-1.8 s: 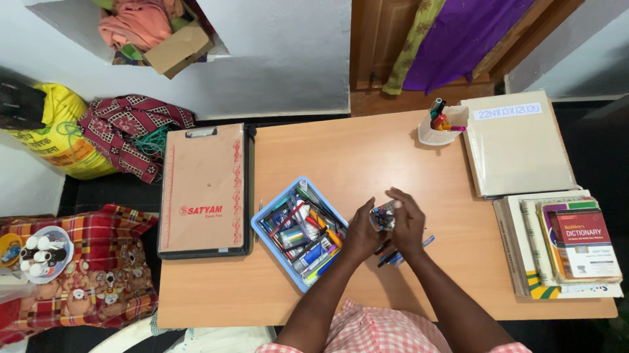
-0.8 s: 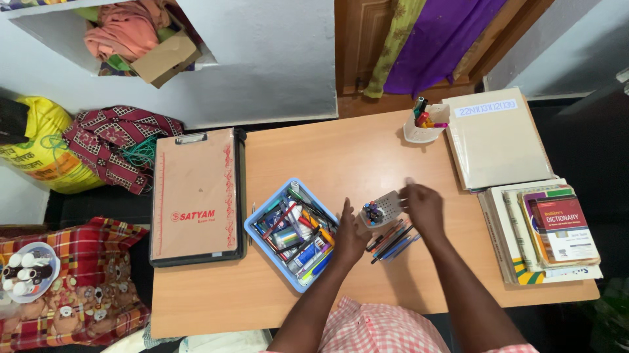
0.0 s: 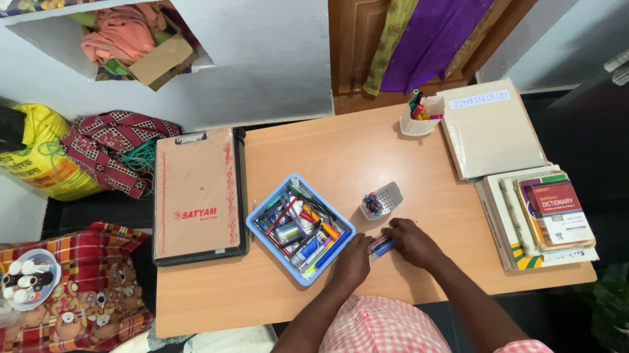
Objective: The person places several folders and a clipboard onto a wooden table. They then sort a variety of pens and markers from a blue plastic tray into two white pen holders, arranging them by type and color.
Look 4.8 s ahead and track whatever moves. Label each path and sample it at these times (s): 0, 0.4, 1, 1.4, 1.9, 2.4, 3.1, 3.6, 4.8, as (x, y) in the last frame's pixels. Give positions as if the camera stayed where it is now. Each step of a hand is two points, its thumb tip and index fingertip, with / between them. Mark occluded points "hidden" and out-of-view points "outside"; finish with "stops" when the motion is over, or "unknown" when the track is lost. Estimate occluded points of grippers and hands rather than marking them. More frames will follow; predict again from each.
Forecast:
black pen with teal tip: (392, 233) (388, 237) (376, 244) (367, 250) stops
orange pen: (398, 214) (398, 214) (368, 244) (362, 242) stops
white and orange pen: (395, 205) (395, 205) (365, 239) stops
bunch of assorted pens: hidden hidden hidden hidden hidden (291, 248) (282, 240) (288, 253) (243, 235)
left hand: (366, 250)/(371, 240) (354, 258)/(362, 248) (356, 273)/(357, 263) (344, 285)/(346, 275) (292, 259)/(296, 251) (285, 254)/(291, 246) (278, 233)/(281, 222) (294, 249)/(297, 240) (245, 232)/(243, 220)
right hand: (393, 245)/(384, 229) (420, 233)/(414, 220) (404, 240)/(396, 229) (397, 239)/(392, 235) (317, 255)/(313, 246) (297, 237)/(302, 240) (302, 253)/(302, 262) (286, 222)/(290, 217) (299, 273)/(298, 274)

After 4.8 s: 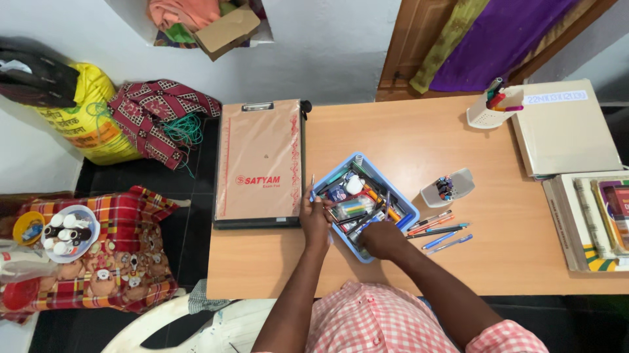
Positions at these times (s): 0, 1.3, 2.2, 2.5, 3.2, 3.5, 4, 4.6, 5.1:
bunch of assorted pens: (314, 200) (345, 227) (345, 227) (343, 227) (337, 221) (356, 233) (329, 230) (344, 232) (347, 232)
left hand: (319, 197)/(314, 186) (344, 211)/(342, 202) (342, 208)/(342, 200) (346, 207)/(346, 203) (337, 203)/(335, 191) (357, 215)/(365, 210) (326, 211)/(322, 200) (334, 209)/(340, 202) (348, 214)/(344, 204)
right hand: (365, 245)/(362, 247) (377, 234)/(378, 231) (389, 216)/(377, 202) (386, 215)/(379, 207) (402, 199)/(397, 193) (368, 208)/(368, 207) (392, 220)/(383, 220) (387, 231)/(373, 222) (366, 245)/(350, 239)

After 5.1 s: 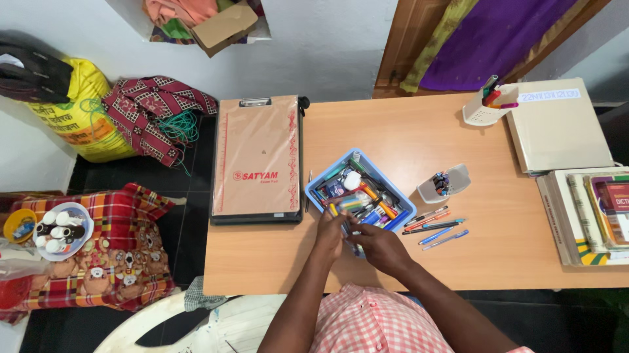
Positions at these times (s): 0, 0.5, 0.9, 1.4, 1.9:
bunch of assorted pens: (345, 228) (333, 220) (330, 229) (319, 233) (319, 240)
left hand: (346, 210)/(342, 200) (331, 202)/(326, 194) (322, 208)/(321, 209) (314, 205)/(311, 209) (317, 209)/(307, 207)
right hand: (364, 241)/(348, 235) (345, 233)/(344, 232) (341, 248)/(338, 241) (349, 244)/(344, 234) (343, 224)/(342, 221)

